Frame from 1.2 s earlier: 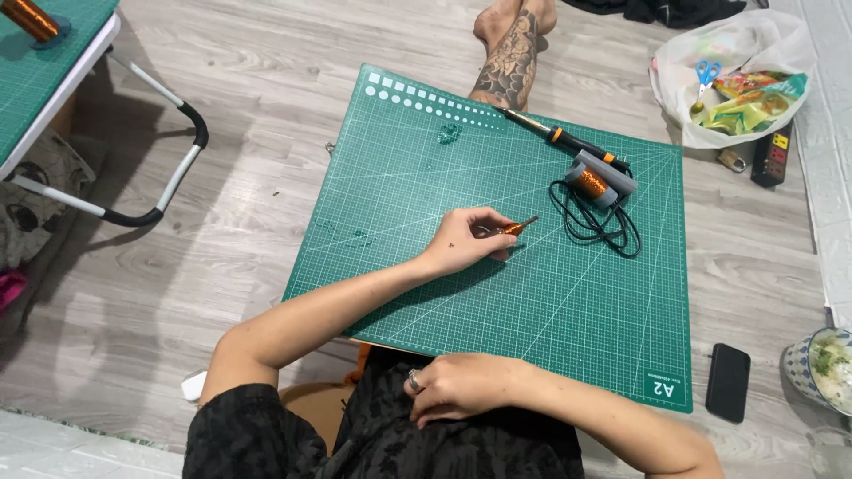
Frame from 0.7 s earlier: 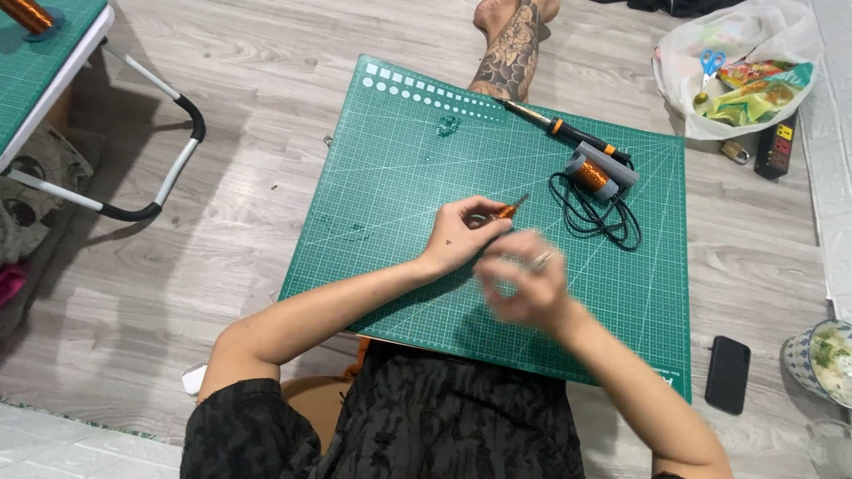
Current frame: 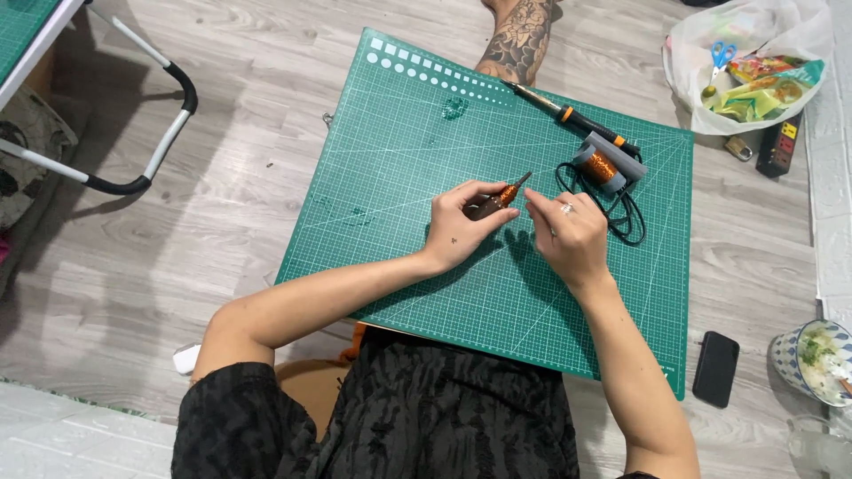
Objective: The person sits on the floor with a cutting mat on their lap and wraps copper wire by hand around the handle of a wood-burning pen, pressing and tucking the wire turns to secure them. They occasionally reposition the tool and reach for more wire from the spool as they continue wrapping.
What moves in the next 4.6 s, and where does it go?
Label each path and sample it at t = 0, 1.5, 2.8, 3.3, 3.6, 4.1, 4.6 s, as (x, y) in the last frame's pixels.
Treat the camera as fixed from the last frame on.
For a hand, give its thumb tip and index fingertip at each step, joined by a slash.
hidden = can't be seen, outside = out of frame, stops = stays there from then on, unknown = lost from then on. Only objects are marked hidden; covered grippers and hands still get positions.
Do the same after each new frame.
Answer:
wood-burning pen wrapped in copper wire: (503, 198) (492, 178) (518, 218) (525, 264) (522, 256) (497, 201) (491, 186)
left hand: (515, 213)/(505, 185) (502, 190)/(494, 169) (520, 226)/(527, 208) (522, 274)/(537, 217) (521, 268)/(533, 249) (508, 210)/(518, 190) (501, 192)/(515, 177)
right hand: (532, 199)/(525, 189) (579, 196)/(557, 193) (560, 220)/(534, 221) (558, 202)/(535, 202) (567, 210)/(537, 208) (555, 211)/(533, 210) (553, 203)/(530, 201)

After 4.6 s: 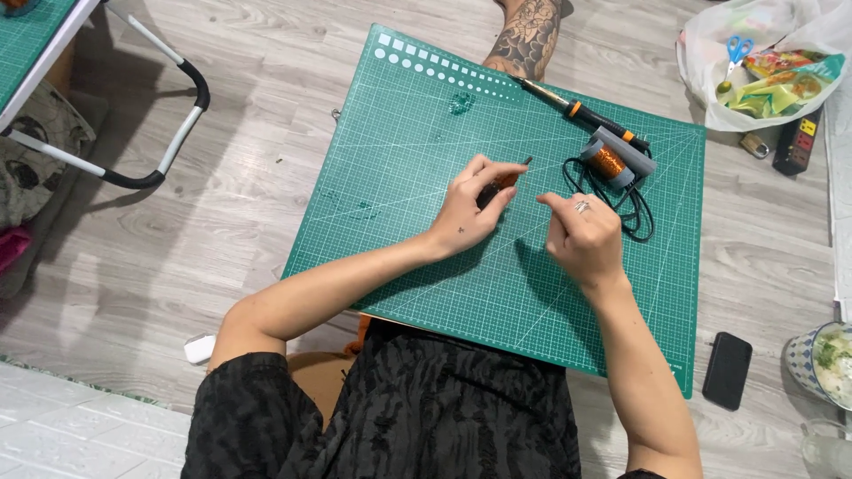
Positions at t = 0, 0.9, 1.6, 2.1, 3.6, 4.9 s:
wood-burning pen wrapped in copper wire: (502, 182) (518, 199) (519, 249) (520, 245) (506, 204) (492, 207)
left hand: (512, 188)/(526, 173) (514, 191)/(529, 179) (521, 242)/(537, 222) (521, 248)/(531, 239) (508, 204)/(516, 206) (511, 224)/(521, 221)
right hand: (565, 199)/(541, 197) (565, 196)/(537, 194) (541, 209)/(528, 201) (548, 213)/(533, 213) (600, 184)/(598, 173) (636, 179)/(641, 155)

